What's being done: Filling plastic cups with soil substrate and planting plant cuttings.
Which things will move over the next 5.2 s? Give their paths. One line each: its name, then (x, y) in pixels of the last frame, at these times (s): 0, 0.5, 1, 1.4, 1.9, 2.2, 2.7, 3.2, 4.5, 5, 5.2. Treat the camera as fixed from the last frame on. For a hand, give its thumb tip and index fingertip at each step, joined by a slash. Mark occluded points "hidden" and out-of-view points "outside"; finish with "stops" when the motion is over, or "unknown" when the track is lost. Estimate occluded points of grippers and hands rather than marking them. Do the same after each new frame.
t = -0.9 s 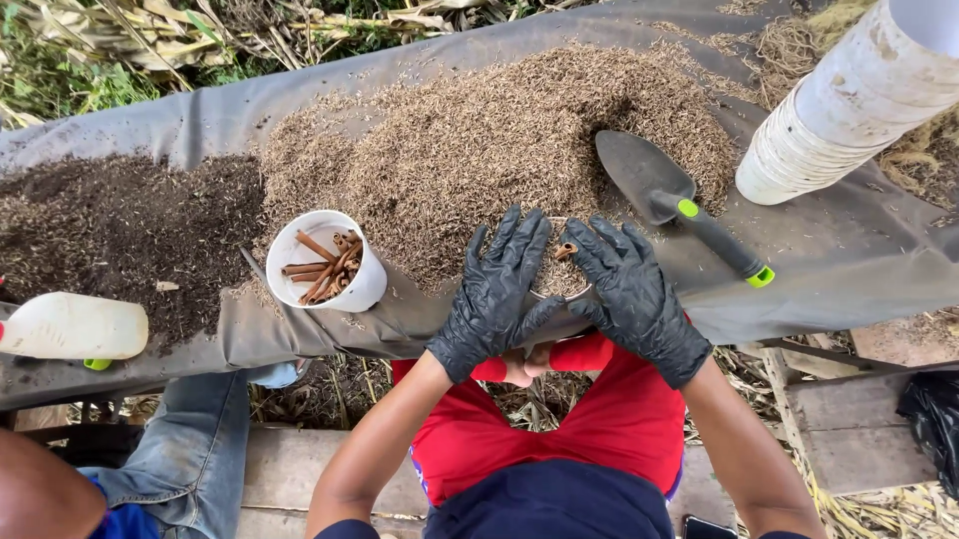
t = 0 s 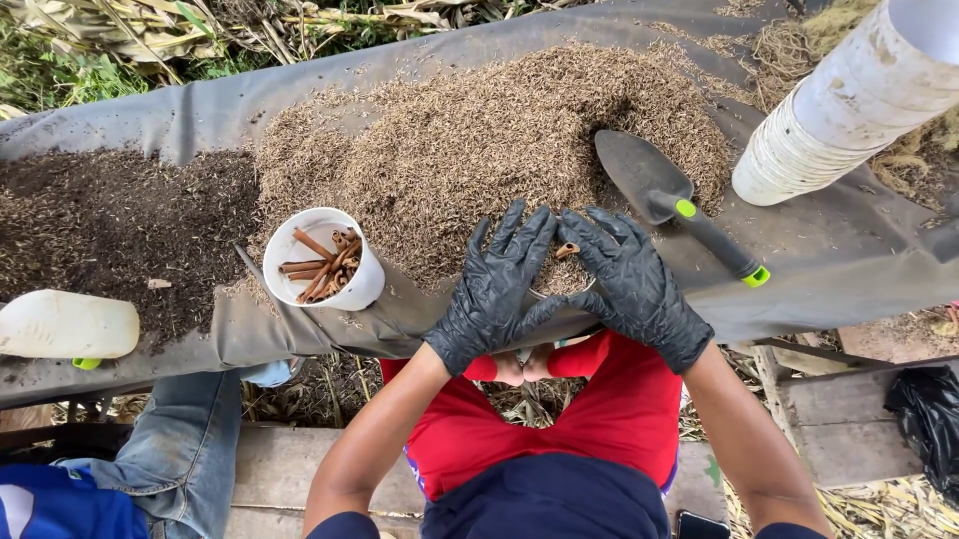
left hand: (569, 290)/(563, 221) (570, 316)/(555, 236) (564, 326)/(569, 271) (559, 327)/(566, 276) (570, 292)/(554, 226) (575, 303)/(550, 223) (570, 292)/(557, 229) (571, 290)/(554, 234) (573, 298)/(552, 232) stops
right hand: (559, 301)/(559, 232) (567, 318)/(571, 247) (563, 328)/(566, 266) (564, 321)/(567, 275) (553, 298)/(546, 232) (551, 299)/(556, 227) (549, 252)/(559, 239) (550, 234)/(570, 244) (560, 304)/(556, 251) (552, 302)/(559, 225) (555, 296)/(551, 233)

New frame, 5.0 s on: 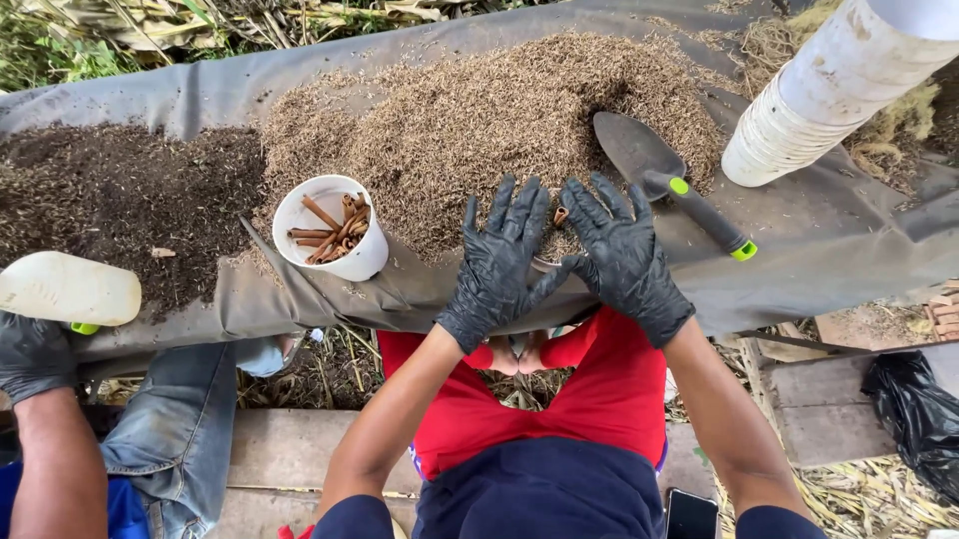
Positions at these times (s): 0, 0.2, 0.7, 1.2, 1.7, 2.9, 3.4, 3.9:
left hand: (579, 265)/(550, 189) (574, 264)/(555, 194) (569, 274)/(551, 197) (571, 296)/(575, 245) (571, 292)/(568, 240) (548, 250)/(513, 188) (566, 257)/(546, 190) (551, 250)/(534, 190)
right hand: (555, 269)/(562, 195) (557, 264)/(553, 204) (557, 276)/(563, 209) (555, 299)/(562, 237) (570, 292)/(572, 227) (538, 277)/(559, 169) (546, 279)/(550, 198) (546, 268)/(568, 184)

